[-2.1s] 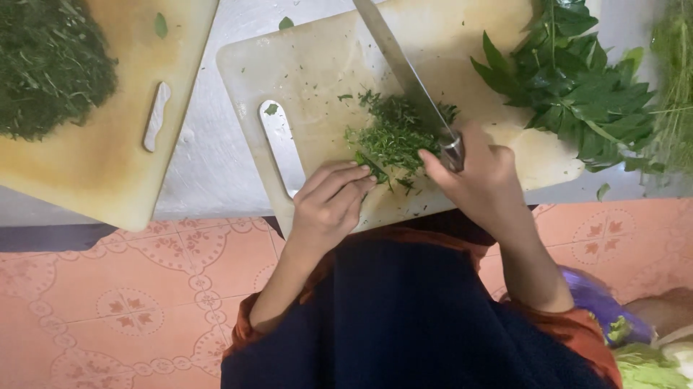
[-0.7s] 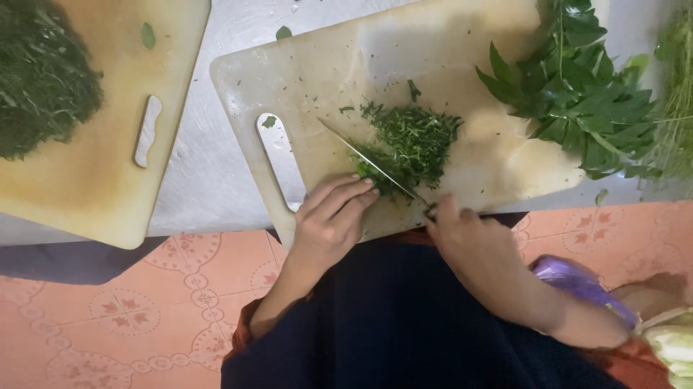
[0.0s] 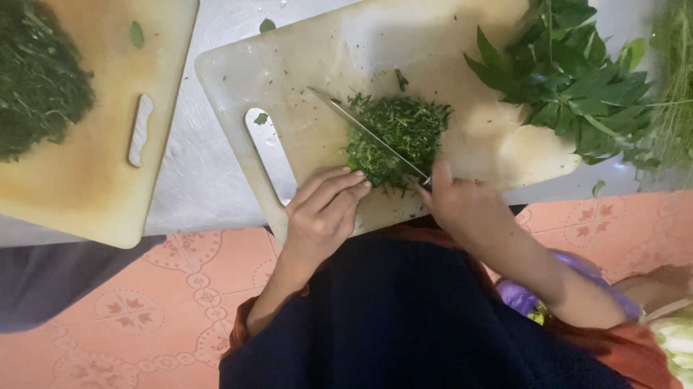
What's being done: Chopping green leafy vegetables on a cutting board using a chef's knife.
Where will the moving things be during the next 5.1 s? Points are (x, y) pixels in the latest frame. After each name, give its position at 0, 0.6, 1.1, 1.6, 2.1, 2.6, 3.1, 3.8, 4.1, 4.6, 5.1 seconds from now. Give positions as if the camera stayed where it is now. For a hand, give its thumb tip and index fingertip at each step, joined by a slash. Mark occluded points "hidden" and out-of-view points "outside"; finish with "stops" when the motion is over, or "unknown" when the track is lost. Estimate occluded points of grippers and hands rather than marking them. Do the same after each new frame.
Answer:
chef's knife with dark handle: (388, 147) (378, 136) (383, 145) (380, 139) (383, 151) (374, 175) (366, 184) (360, 170) (364, 179) (386, 195) (381, 190)
small rolled bundle of green leaves: (363, 171) (366, 172) (368, 175) (366, 176) (366, 171) (363, 167) (366, 159) (365, 159) (365, 157) (365, 163) (366, 166)
left hand: (365, 180)/(372, 187) (368, 179)/(372, 187) (369, 182)/(372, 189) (366, 182)/(371, 188) (366, 180)/(371, 186) (368, 175)/(371, 177) (363, 175)/(362, 170) (364, 169)/(365, 174) (364, 170)/(365, 180) (363, 170)/(366, 181) (367, 177)/(357, 187)
right hand: (413, 189)/(446, 185) (407, 174)/(437, 181) (412, 187)/(442, 187) (406, 182)/(435, 173) (404, 201)/(436, 193) (409, 218)/(437, 205) (410, 227)/(430, 230) (420, 201)/(428, 209) (417, 209)/(426, 218) (427, 233)/(453, 238) (436, 223)/(449, 230)

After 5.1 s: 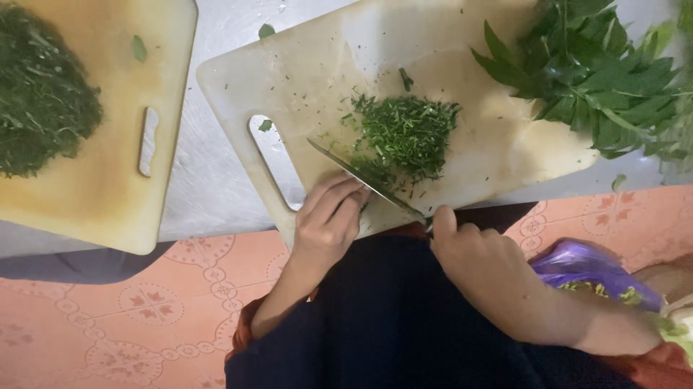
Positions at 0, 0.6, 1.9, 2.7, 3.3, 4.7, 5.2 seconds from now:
chef's knife with dark handle: (384, 194) (379, 197) (387, 197) (341, 169) (348, 172) (338, 154) (389, 160)
small rolled bundle of green leaves: (366, 177) (365, 183) (362, 181) hidden hidden (354, 199) (354, 198)
left hand: (367, 190)/(357, 199) (368, 190)/(364, 196) (364, 193)/(365, 191) (360, 199)/(362, 202) (358, 194)/(363, 201) (359, 203)/(357, 207) (359, 210)/(356, 211)
right hand: (441, 229)/(454, 238) (452, 239)/(453, 245) (453, 240)/(456, 243) (404, 201)/(413, 208) (409, 208)/(418, 212) (378, 198)/(398, 176) (439, 218)/(430, 204)

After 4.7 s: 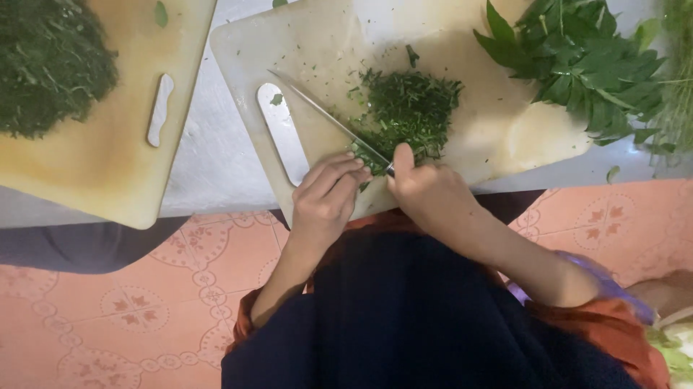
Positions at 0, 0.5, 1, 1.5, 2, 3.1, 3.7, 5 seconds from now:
chef's knife with dark handle: (349, 132) (399, 133) (403, 145) (400, 153) (396, 153) (391, 158) (388, 158) (383, 179)
small rolled bundle of green leaves: (367, 162) (367, 162) (369, 164) (366, 163) (367, 160) (368, 153) (367, 149) (372, 140)
left hand: (372, 166)/(369, 171) (371, 174)/(368, 176) (374, 176)/(368, 175) (381, 179)/(367, 172) (375, 168)/(361, 172) (377, 165)/(373, 161) (372, 162)/(372, 158) (372, 154)/(366, 161)
right hand: (387, 176)/(406, 155) (447, 191)/(438, 178) (427, 197)/(453, 183) (426, 205)/(449, 187) (422, 202)/(443, 186) (423, 201)/(443, 194) (423, 202)/(446, 195) (442, 204)/(453, 215)

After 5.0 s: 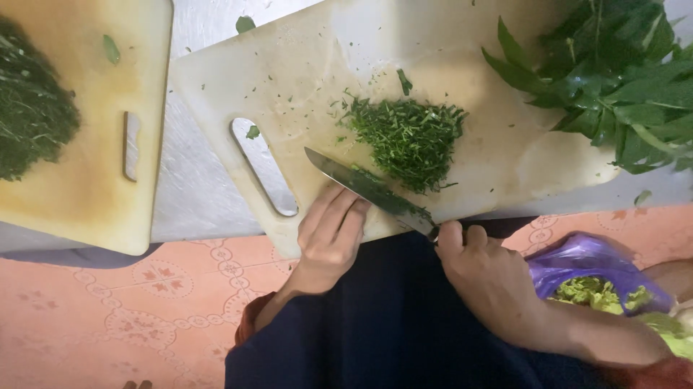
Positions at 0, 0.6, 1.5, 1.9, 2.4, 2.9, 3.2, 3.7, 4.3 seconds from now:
chef's knife with dark handle: (388, 201) (364, 184) (367, 186) (394, 214) (378, 203) (365, 186) (353, 176) (363, 182) (349, 174)
left hand: (365, 200)/(360, 204) (363, 187)/(362, 197) (354, 208)/(360, 209) (358, 209)/(358, 213) (359, 199)/(358, 213) (362, 208)/(364, 206) (360, 208)/(363, 213) (363, 201)/(361, 213) (353, 217)/(361, 213)
right hand: (452, 232)/(462, 248) (430, 222)/(440, 223) (436, 213)/(434, 232) (468, 254)/(468, 272) (439, 241)/(451, 253) (427, 225)/(438, 235) (408, 211)/(424, 220) (419, 218)/(432, 227) (419, 200)/(419, 222)

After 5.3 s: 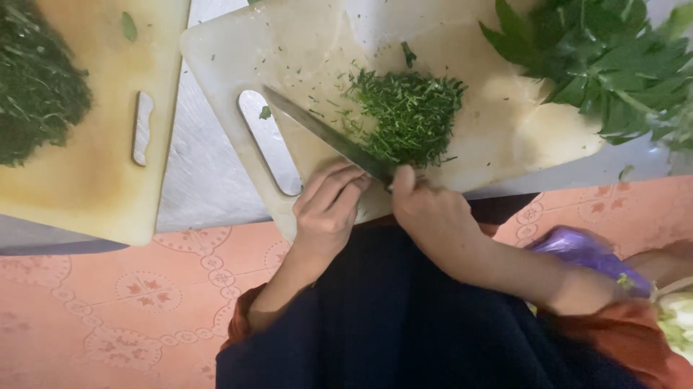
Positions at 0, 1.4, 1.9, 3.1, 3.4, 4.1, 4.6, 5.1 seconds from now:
chef's knife with dark handle: (342, 146) (385, 175) (354, 139) (392, 179) (400, 166) (389, 176) (401, 160) (396, 164)
left hand: (371, 164)/(368, 180) (368, 169)/(364, 182) (363, 170)/(365, 180) (367, 181)/(364, 185) (367, 183)/(364, 187) (363, 182)/(361, 189) (366, 186)/(367, 187) (374, 186)/(372, 183)
right hand: (406, 181)/(413, 191) (433, 228)/(457, 205) (398, 183)/(424, 166) (424, 227)/(444, 216) (432, 218)/(449, 203) (412, 231)/(427, 218) (422, 216)/(447, 200) (419, 215)/(442, 207)

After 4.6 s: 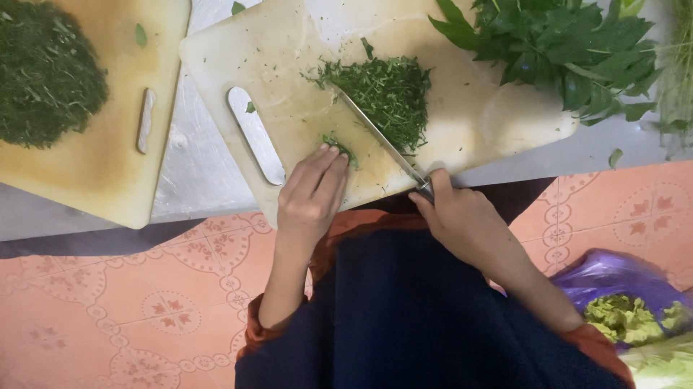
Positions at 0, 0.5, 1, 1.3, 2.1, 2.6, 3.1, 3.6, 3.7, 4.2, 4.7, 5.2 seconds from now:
chef's knife with dark handle: (390, 148) (385, 150) (380, 151) (379, 151) (382, 154) (381, 156) (382, 157) (382, 155) (384, 156) (375, 164) stops
small rolled bundle of green leaves: (339, 150) (343, 147) (350, 140) (348, 142) (346, 144) (344, 144) (350, 149) (363, 139) (364, 138) (360, 138) stops
left hand: (347, 159)/(348, 158) (356, 160)/(354, 157) (353, 150)/(355, 152) (340, 143)/(347, 154) (337, 147)/(345, 159) (335, 147)/(342, 158) (350, 154)/(351, 160) (359, 139)/(362, 150) (362, 139)/(364, 147) (358, 138)/(357, 153) (359, 153)/(352, 155) (351, 150)/(351, 147)
right hand: (413, 200)/(438, 186) (409, 198)/(432, 191) (409, 198)/(435, 198) (412, 198)/(435, 197) (412, 199)/(435, 191) (411, 202)/(434, 191) (413, 202)/(435, 194) (413, 201)/(435, 192) (412, 200)/(437, 190) (413, 200)/(438, 195) (413, 204)/(439, 209) (415, 203)/(437, 206)

